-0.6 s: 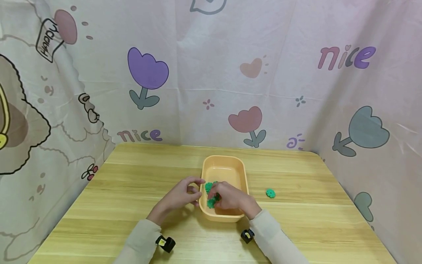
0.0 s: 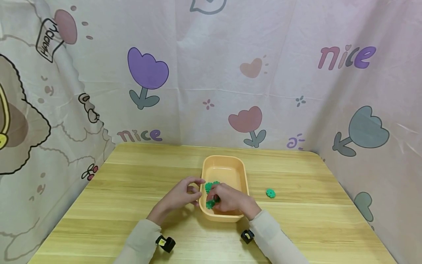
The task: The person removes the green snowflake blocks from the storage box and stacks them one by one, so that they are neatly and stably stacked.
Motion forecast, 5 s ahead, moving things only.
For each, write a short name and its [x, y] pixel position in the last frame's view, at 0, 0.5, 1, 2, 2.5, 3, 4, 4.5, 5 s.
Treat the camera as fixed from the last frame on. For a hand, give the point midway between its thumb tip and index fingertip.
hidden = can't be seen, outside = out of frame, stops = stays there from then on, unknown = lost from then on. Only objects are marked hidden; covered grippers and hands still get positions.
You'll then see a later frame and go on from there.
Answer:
green snowflake block: [210, 205] [210, 204] [210, 205] [220, 196] [233, 189] [248, 187] [269, 189] [275, 205] [275, 205]
right hand: [207, 208] [206, 208] [207, 208] [219, 199] [232, 193] [247, 190] [267, 192] [271, 194] [273, 206]

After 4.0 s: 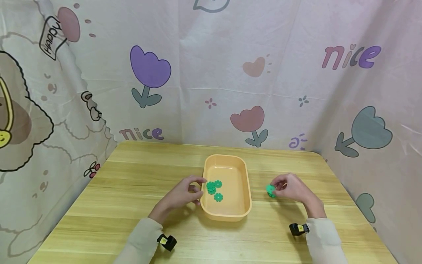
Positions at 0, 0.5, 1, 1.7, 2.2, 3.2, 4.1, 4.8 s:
green snowflake block: [270, 188] [277, 205] [277, 205] [274, 208] [273, 208] [272, 190] stops
right hand: [269, 192] [273, 194] [275, 206] [272, 212] [272, 212] [271, 195] stops

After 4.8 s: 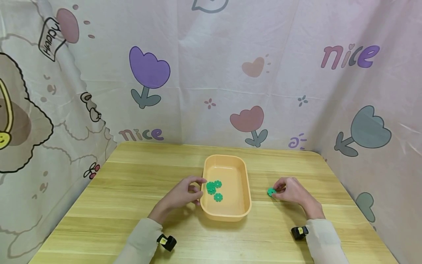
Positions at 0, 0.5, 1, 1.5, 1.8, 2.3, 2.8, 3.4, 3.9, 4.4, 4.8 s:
green snowflake block: [218, 197] [218, 197] [218, 197] [218, 197] [218, 197] [218, 197] [218, 197] [218, 197] [219, 199] [218, 198] [227, 188]
right hand: [270, 196] [270, 193] [262, 184] [243, 183] [234, 184] [221, 190] [214, 196] [213, 200] [216, 203] [215, 201] [224, 193]

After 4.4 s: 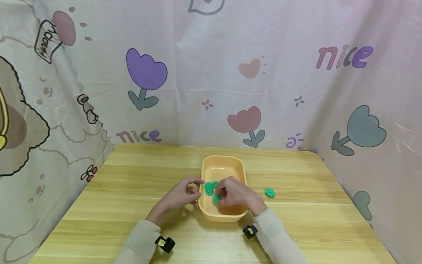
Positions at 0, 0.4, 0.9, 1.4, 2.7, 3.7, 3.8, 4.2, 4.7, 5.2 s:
green snowflake block: [216, 199] [225, 189] [247, 183] [263, 185] [269, 191] stops
right hand: [213, 202] [222, 193] [244, 187] [260, 188] [268, 194] [267, 195] [267, 195] [265, 189] [247, 182] [227, 182]

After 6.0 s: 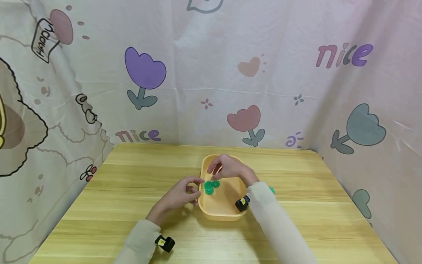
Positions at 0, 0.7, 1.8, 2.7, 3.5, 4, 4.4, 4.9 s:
green snowflake block: [208, 186] [208, 186] [207, 187] [208, 188] [217, 176] [236, 170] [254, 173] [267, 181]
right hand: [206, 179] [204, 186] [202, 190] [203, 192] [212, 181] [232, 176] [251, 177] [263, 186]

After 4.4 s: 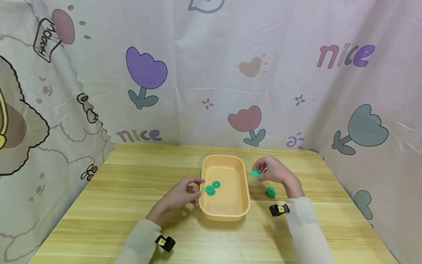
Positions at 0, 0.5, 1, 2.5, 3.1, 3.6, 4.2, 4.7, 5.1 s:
green snowflake block: [255, 173] [268, 181] [271, 188] stops
right hand: [252, 177] [264, 186] [267, 193] [266, 196] [266, 195] [257, 182] [225, 173] [207, 182] [203, 187]

